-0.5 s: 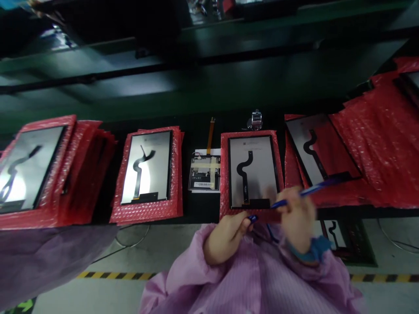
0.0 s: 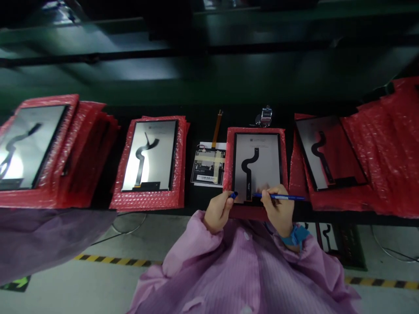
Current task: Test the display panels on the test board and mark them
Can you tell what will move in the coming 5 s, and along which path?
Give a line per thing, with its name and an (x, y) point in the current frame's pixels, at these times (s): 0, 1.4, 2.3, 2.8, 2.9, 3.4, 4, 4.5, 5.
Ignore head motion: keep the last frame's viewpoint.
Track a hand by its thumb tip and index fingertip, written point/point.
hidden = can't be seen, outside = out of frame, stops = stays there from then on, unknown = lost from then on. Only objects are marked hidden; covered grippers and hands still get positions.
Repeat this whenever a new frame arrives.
blue marker pen: (280, 197) (276, 198) (288, 162) stops
blue pen cap: (234, 194) (254, 207) hidden hidden hidden hidden hidden hidden hidden
orange test board ribbon cable: (217, 128) (217, 128) (217, 128) (215, 122) (217, 128) (224, 139) (235, 154) stops
left hand: (231, 199)/(236, 200) (249, 208)/(249, 217) (216, 123)/(207, 110) (216, 124)/(222, 125) (217, 125)/(222, 126) (230, 136)/(229, 148) (233, 152)/(233, 158) (234, 156)/(234, 163) (235, 156)/(234, 162)
right hand: (264, 190)/(266, 199) (254, 205)/(257, 213) (244, 176)/(253, 150) (242, 177)/(250, 149) (242, 177)/(249, 149) (245, 175)/(260, 137) (244, 159)/(244, 170) (242, 159)/(244, 165) (242, 158)/(243, 165)

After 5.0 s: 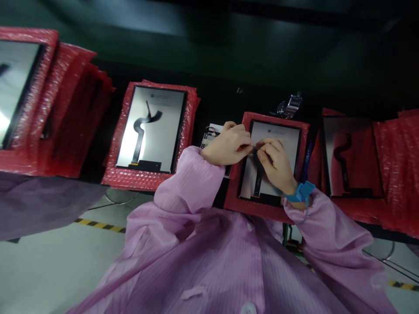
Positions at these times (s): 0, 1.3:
orange test board ribbon cable: (252, 147) (241, 143)
left hand: (251, 147)/(247, 153) (241, 138)/(242, 136)
right hand: (259, 151)/(258, 158) (270, 166)/(272, 151)

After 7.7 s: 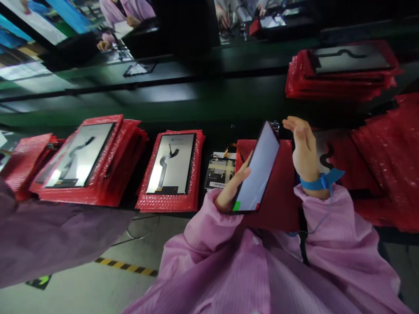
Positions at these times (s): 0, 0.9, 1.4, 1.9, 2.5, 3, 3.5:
display panel with black flex cable: (258, 171) (283, 185) (286, 186) (289, 184) (266, 177) stops
orange test board ribbon cable: (230, 148) (230, 148) (230, 148) (230, 148) (239, 160) (238, 166) (239, 165)
left hand: (250, 166)/(259, 159) (229, 188)/(232, 178) (227, 190)/(232, 178) (228, 186)/(232, 178) (236, 159)/(235, 165) (238, 165)/(236, 169) (239, 165)/(237, 171)
right hand: (297, 126)/(285, 119) (289, 136)/(289, 124) (304, 141)/(306, 126) (315, 143)/(310, 128) (285, 149)/(284, 140) (244, 169)/(243, 174) (242, 168)/(245, 174)

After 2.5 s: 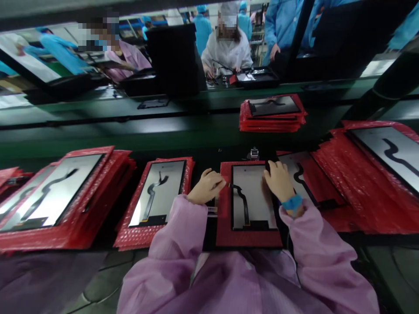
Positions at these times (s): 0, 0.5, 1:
right hand: (264, 170)/(263, 163) (231, 191)/(231, 195) (229, 190)/(232, 196)

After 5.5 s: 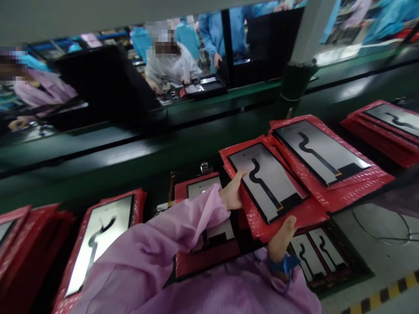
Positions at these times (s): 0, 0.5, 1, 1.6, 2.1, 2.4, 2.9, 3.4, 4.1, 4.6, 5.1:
display panel with black flex cable: (209, 214) (209, 214) (209, 214) (207, 210) (207, 212) (208, 216) (203, 213) (203, 213) (202, 215) (149, 231) (86, 249)
red bubble wrap sleeve: (207, 223) (207, 223) (207, 223) (207, 223) (207, 223) (207, 223) (207, 223) (207, 223) (201, 220) (148, 235) (85, 254)

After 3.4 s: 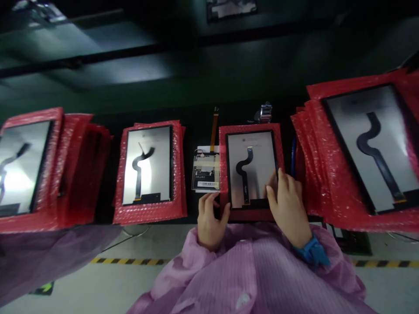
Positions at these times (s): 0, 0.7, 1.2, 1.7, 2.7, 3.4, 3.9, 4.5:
display panel with black flex cable: (252, 169) (251, 172) (193, 171) (134, 170) (138, 175) stops
red bubble wrap sleeve: (251, 173) (250, 176) (193, 176) (132, 175) (138, 180) stops
display panel with black flex cable: (376, 148) (376, 148) (376, 148) (376, 148) (376, 148) (265, 183) (263, 180) (264, 176)
red bubble wrap sleeve: (375, 154) (375, 154) (375, 154) (375, 154) (374, 160) (263, 189) (261, 185) (262, 180)
left hand: (224, 203)/(218, 194) (243, 202)/(234, 193) unknown
right hand: (270, 185)/(276, 167) (274, 188)/(271, 173) (274, 190)/(268, 183) (264, 129)/(277, 100) (355, 213)/(363, 212) (300, 229)/(297, 215) (291, 194)/(291, 178) (291, 193)/(292, 176)

